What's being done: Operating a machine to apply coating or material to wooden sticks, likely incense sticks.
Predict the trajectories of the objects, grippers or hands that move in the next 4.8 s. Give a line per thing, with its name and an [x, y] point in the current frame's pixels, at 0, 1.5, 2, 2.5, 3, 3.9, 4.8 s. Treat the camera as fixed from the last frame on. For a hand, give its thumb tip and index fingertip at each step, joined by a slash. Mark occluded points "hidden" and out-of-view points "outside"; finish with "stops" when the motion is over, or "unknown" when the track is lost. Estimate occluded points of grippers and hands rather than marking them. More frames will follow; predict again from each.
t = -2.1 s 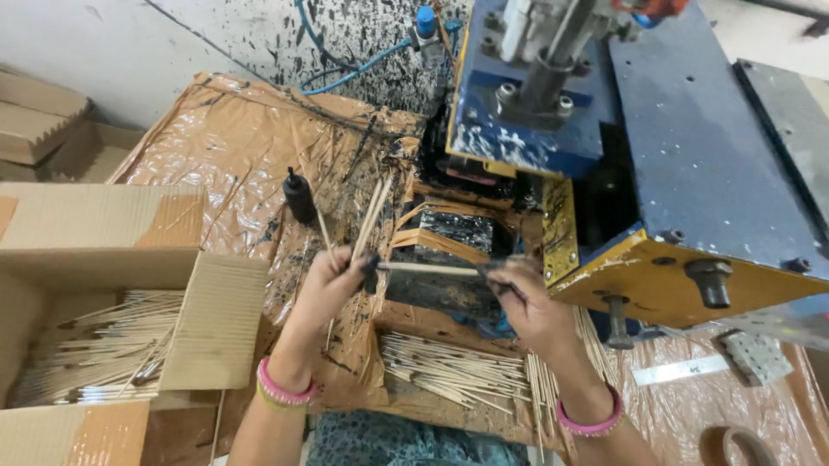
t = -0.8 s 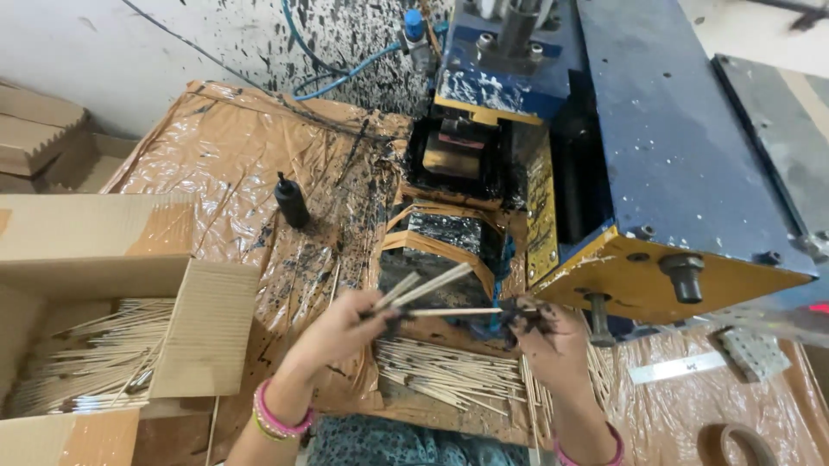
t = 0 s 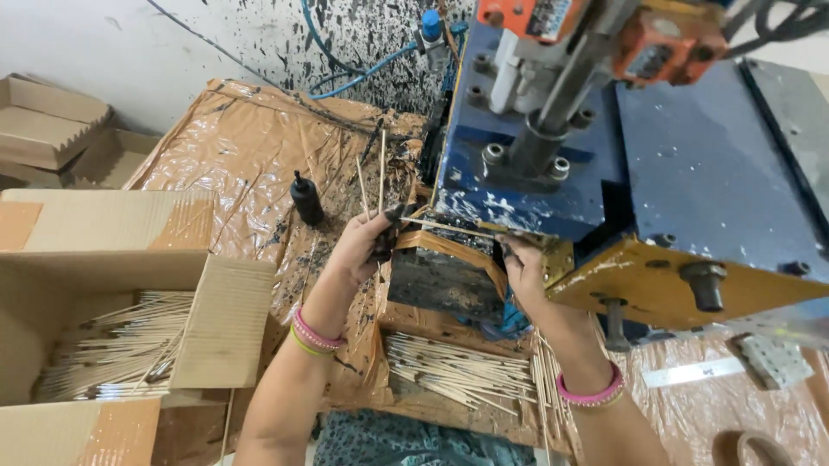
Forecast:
large bundle of wooden sticks: hidden hidden hidden hidden hidden [147, 330] [22, 327]
thin wooden stick: hidden hidden [397, 286] [428, 234] [444, 232] [451, 359] hidden
left hand: [393, 214]/[400, 221] [399, 207]/[396, 221] [380, 314]/[394, 316] [372, 224]/[375, 237] [393, 214]/[396, 225] [121, 377]/[137, 328] outside
right hand: [511, 255]/[503, 238] [513, 250]/[501, 231] [586, 355]/[596, 350] [498, 260]/[482, 245] [508, 263]/[499, 245] [546, 408]/[540, 388] [567, 400]/[568, 383]

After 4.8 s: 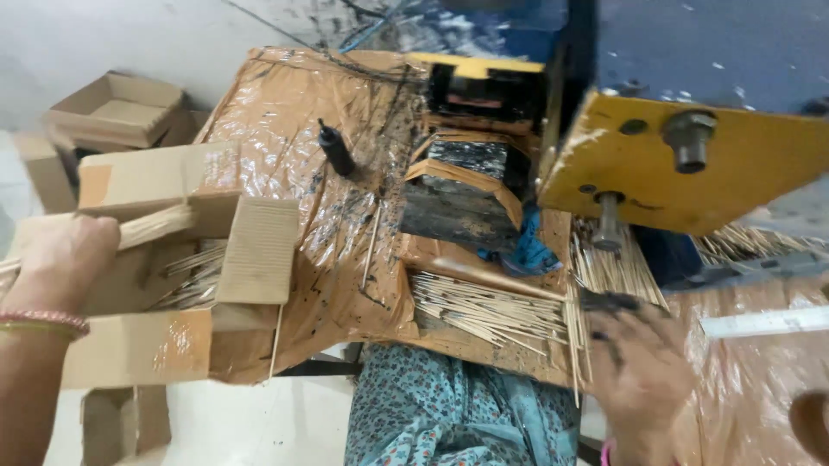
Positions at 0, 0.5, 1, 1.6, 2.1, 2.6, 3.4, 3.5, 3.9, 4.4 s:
large bundle of wooden sticks: [127, 233] [245, 209] [364, 258] [377, 241] [375, 107] [405, 99] [412, 264] [442, 260] [399, 101] [386, 107]
thin wooden stick: hidden hidden hidden [464, 261] [473, 171] hidden hidden hidden hidden hidden
thin wooden stick: hidden hidden hidden hidden hidden hidden [493, 275] [496, 282] [483, 171] [481, 165]
left hand: [103, 245]/[99, 250] [275, 243]/[267, 221] [365, 282]/[358, 265] [401, 271]/[403, 246] [410, 165]/[404, 158] [429, 157]/[435, 149] [429, 289]/[419, 282] [428, 285]/[447, 272] [420, 156]/[425, 140] [414, 161]/[420, 150]
right hand: [600, 331]/[602, 313] [411, 318]/[426, 257] [344, 271]/[350, 235] [513, 263]/[521, 233] [521, 198]/[518, 187] [547, 187]/[542, 166] [576, 306]/[588, 276] [544, 293]/[549, 271] [547, 200]/[540, 187] [557, 212]/[552, 193]

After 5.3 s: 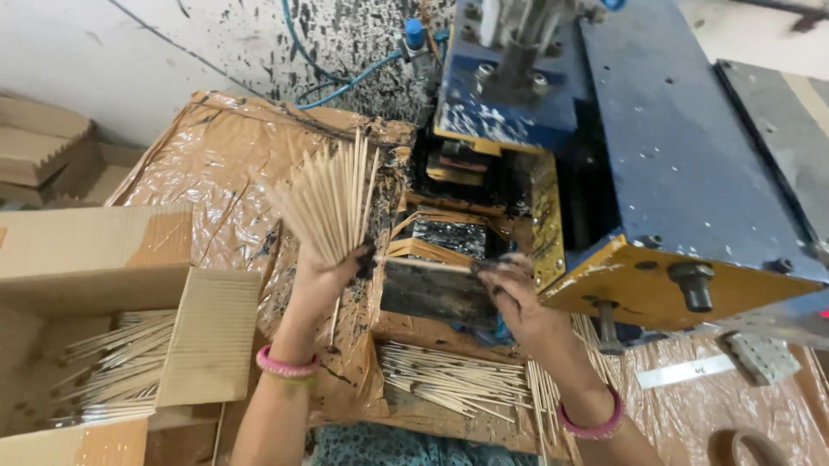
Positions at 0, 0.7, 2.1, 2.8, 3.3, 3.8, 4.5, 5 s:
large bundle of wooden sticks: [326, 207] [337, 213] [361, 174] [381, 330] [347, 176] [345, 183] [395, 292] [355, 162]
thin wooden stick: [425, 264] [437, 245] hidden hidden hidden hidden hidden hidden
thin wooden stick: hidden hidden hidden [448, 333] [432, 231] [439, 231] hidden hidden
thin wooden stick: hidden hidden hidden hidden hidden hidden [463, 330] [414, 220]
left hand: [364, 258]/[366, 239] [366, 252]/[375, 235] [384, 230]/[389, 218] [397, 358]/[402, 340] [377, 228]/[378, 222] [374, 234]/[376, 219] [393, 335]/[412, 308] [379, 215]/[379, 208]
right hand: [497, 293]/[486, 275] [510, 279]/[506, 269] [508, 268]/[503, 249] [552, 365]/[557, 343] [483, 263]/[474, 245] [509, 263]/[498, 245] [528, 338]/[525, 322] [505, 269]/[496, 243]

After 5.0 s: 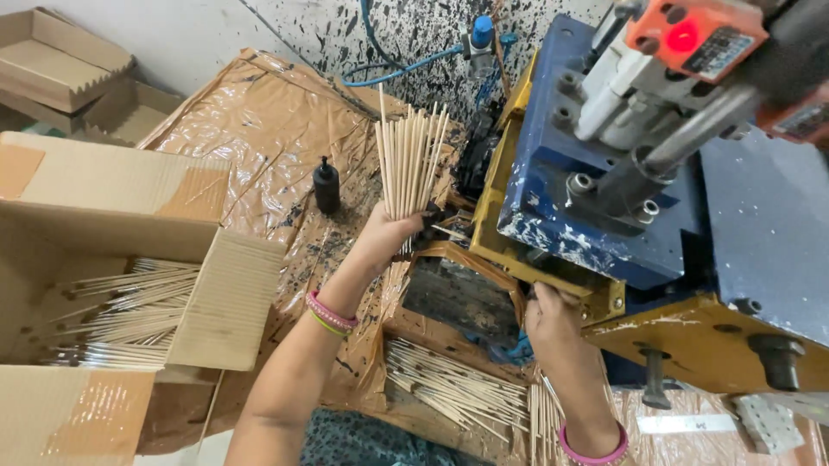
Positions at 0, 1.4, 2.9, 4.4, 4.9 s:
large bundle of wooden sticks: [407, 166] [401, 171] [403, 172] [390, 171] [395, 175]
right hand: [535, 300]/[531, 273] [532, 291]/[522, 260] [529, 284]/[521, 264] [519, 285]/[514, 270] [527, 286]/[529, 274]

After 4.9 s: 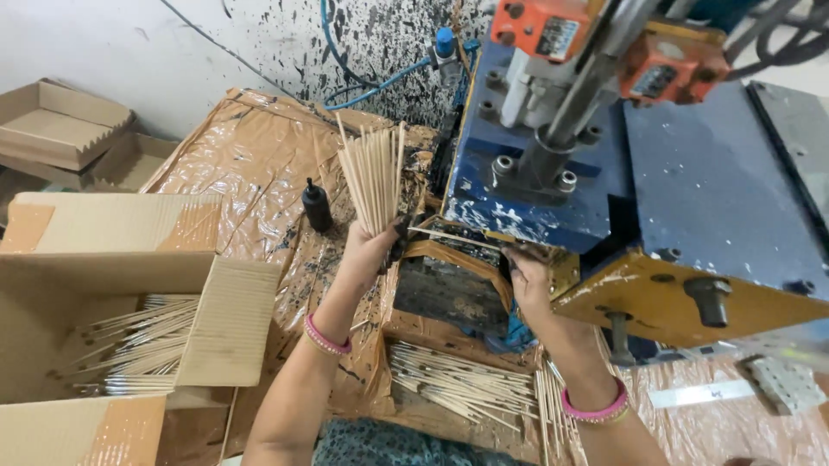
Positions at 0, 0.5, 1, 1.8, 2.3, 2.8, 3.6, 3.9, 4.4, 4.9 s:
large bundle of wooden sticks: [372, 181] [351, 315] [349, 177] [324, 255] [400, 280] [380, 171] [352, 304] [366, 257] [375, 175] [306, 260]
thin wooden stick: hidden [420, 311] [434, 243] [515, 283] hidden hidden hidden hidden hidden hidden
thin wooden stick: hidden hidden hidden hidden [467, 327] [432, 228] hidden hidden hidden hidden
thin wooden stick: hidden hidden hidden hidden hidden hidden [417, 309] [449, 320] [430, 231] hidden
left hand: [397, 234]/[401, 226] [384, 345]/[390, 337] [379, 230]/[386, 221] [349, 290]/[355, 275] [401, 316]/[418, 290] [397, 223]/[404, 214] [373, 342]/[383, 325] [378, 308]/[393, 270] [395, 227]/[402, 218] [338, 301]/[342, 276]
right hand: [516, 273]/[515, 261] [577, 384]/[594, 360] [497, 282]/[488, 261] [589, 358]/[590, 345] [531, 349]/[530, 335] [519, 283]/[517, 261] [576, 384]/[580, 365] [520, 342]/[517, 325] [521, 287]/[521, 270] [615, 364]/[622, 342]

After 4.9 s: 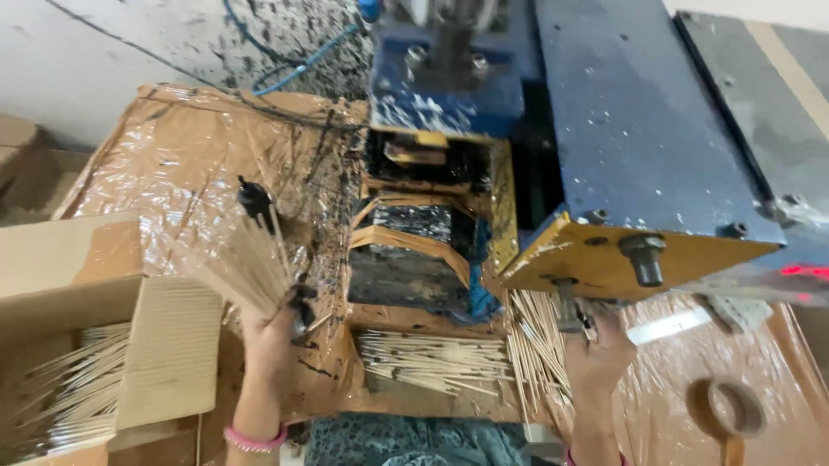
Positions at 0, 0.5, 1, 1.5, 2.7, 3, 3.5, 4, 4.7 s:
large bundle of wooden sticks: [249, 269] [327, 258] [316, 163] [270, 252] [316, 165] [324, 339] [396, 308] [389, 328] [292, 339]
thin wooden stick: hidden [419, 296] [381, 214] hidden hidden hidden hidden hidden hidden
thin wooden stick: hidden hidden hidden hidden [404, 216] [475, 267] hidden hidden hidden
thin wooden stick: hidden hidden hidden hidden hidden hidden [432, 314] [413, 330] [401, 329]
left hand: [293, 306]/[292, 279] [340, 310]/[357, 270] [346, 215]/[347, 207] [304, 280]/[303, 262] [349, 216]/[352, 203] [335, 352]/[335, 334] [385, 340]/[391, 327] [385, 376]/[394, 352] [322, 359]/[328, 339]
right hand: [578, 321]/[583, 298] [491, 301]/[484, 289] [479, 255]/[474, 237] [565, 310]/[565, 296] [481, 244]/[477, 228] [537, 312]/[541, 295] [481, 314]/[476, 291] [442, 328]/[436, 305] [414, 340]/[395, 326]

